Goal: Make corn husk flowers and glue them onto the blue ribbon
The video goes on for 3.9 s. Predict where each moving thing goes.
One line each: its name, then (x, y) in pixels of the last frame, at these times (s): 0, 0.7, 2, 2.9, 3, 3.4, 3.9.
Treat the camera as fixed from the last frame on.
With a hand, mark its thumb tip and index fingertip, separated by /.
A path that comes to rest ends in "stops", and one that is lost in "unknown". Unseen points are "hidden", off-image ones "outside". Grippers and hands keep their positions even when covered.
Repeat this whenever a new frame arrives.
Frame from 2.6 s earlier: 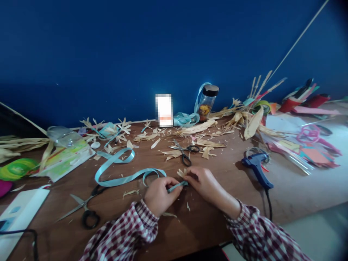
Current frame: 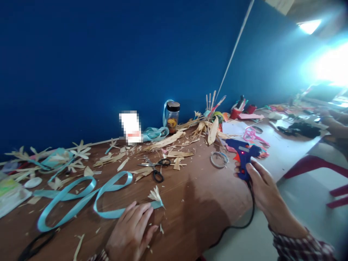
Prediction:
blue hot glue gun: (219, 171) (181, 201) (179, 203) (175, 206) (176, 204) stops
long light blue ribbon: (98, 191) (95, 194) (94, 195) (91, 192) (91, 192) stops

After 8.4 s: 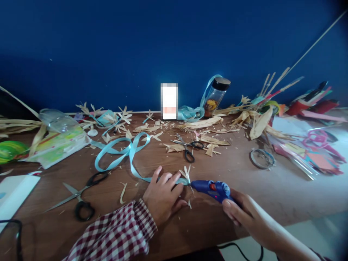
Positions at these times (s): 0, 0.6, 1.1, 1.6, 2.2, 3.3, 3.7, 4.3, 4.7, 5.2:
blue hot glue gun: (216, 190) (213, 187) (211, 188) (217, 191) (266, 162) (268, 167) stops
long light blue ribbon: (132, 152) (132, 152) (132, 152) (132, 152) (133, 152) (127, 153) (130, 152) (136, 151) (138, 153) (139, 151)
small corn husk flower: (186, 174) (186, 173) (186, 173) (186, 174) (187, 173) (182, 169) (180, 164) (190, 167) (187, 170) (185, 171)
left hand: (186, 201)/(182, 187) (187, 201)/(183, 187) (186, 201)/(183, 187) (185, 200)/(182, 186) (184, 196)/(183, 186) (173, 184)/(178, 174) (175, 177)/(178, 177) (180, 181)/(183, 180) (177, 180)/(180, 179) (179, 182)/(180, 182)
right hand: (221, 199)/(221, 208) (219, 197)/(220, 207) (217, 197)/(219, 206) (226, 200)/(228, 212) (270, 172)/(274, 166) (187, 169)/(185, 169) (187, 162)/(182, 156) (192, 173)/(187, 170) (189, 175)/(187, 171) (188, 176)/(182, 171)

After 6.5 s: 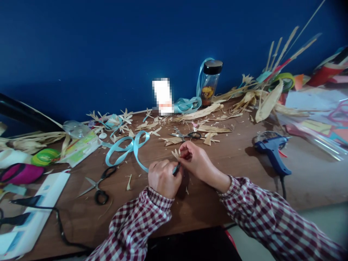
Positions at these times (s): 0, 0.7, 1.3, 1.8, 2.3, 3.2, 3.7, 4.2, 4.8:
left hand: (180, 165)/(178, 167) (175, 163)/(175, 162) (178, 166)/(178, 168) (177, 172)/(178, 175) (176, 176)/(176, 176) (173, 173)/(174, 172) (176, 173)/(176, 172) (177, 168)/(175, 169) (177, 169)/(179, 171)
right hand: (180, 159)/(181, 153) (177, 157)/(178, 154) (178, 158)/(182, 163) (178, 165)/(181, 168) (175, 167)/(181, 170) (175, 163)/(178, 166) (175, 164)/(179, 166) (176, 162)/(181, 165) (175, 164)/(175, 164)

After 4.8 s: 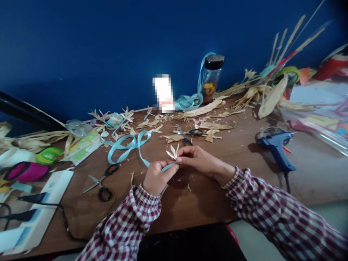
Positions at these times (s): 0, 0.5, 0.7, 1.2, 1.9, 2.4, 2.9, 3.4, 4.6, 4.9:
long light blue ribbon: (138, 146) (138, 145) (138, 145) (136, 145) (118, 147) (117, 147) (116, 148) stops
small corn husk flower: (173, 153) (176, 154) (176, 155) (177, 152) (182, 144) (176, 150) (175, 153) (175, 155) (171, 152) (171, 152)
left hand: (179, 166)/(180, 168) (175, 164)/(178, 168) (174, 165)/(175, 169) (163, 165)/(163, 169) (160, 151)/(164, 142) (174, 163)/(180, 144) (174, 164)/(175, 164) (175, 166)/(177, 169) (175, 162)/(174, 165) (176, 162)/(175, 166)
right hand: (177, 160)/(177, 161) (178, 161)/(180, 163) (178, 162)/(180, 164) (178, 158)/(183, 160) (181, 150)/(186, 152) (177, 156)/(180, 159) (176, 158)/(179, 161) (175, 161)/(179, 165) (175, 159)/(177, 159) (175, 161)/(177, 161)

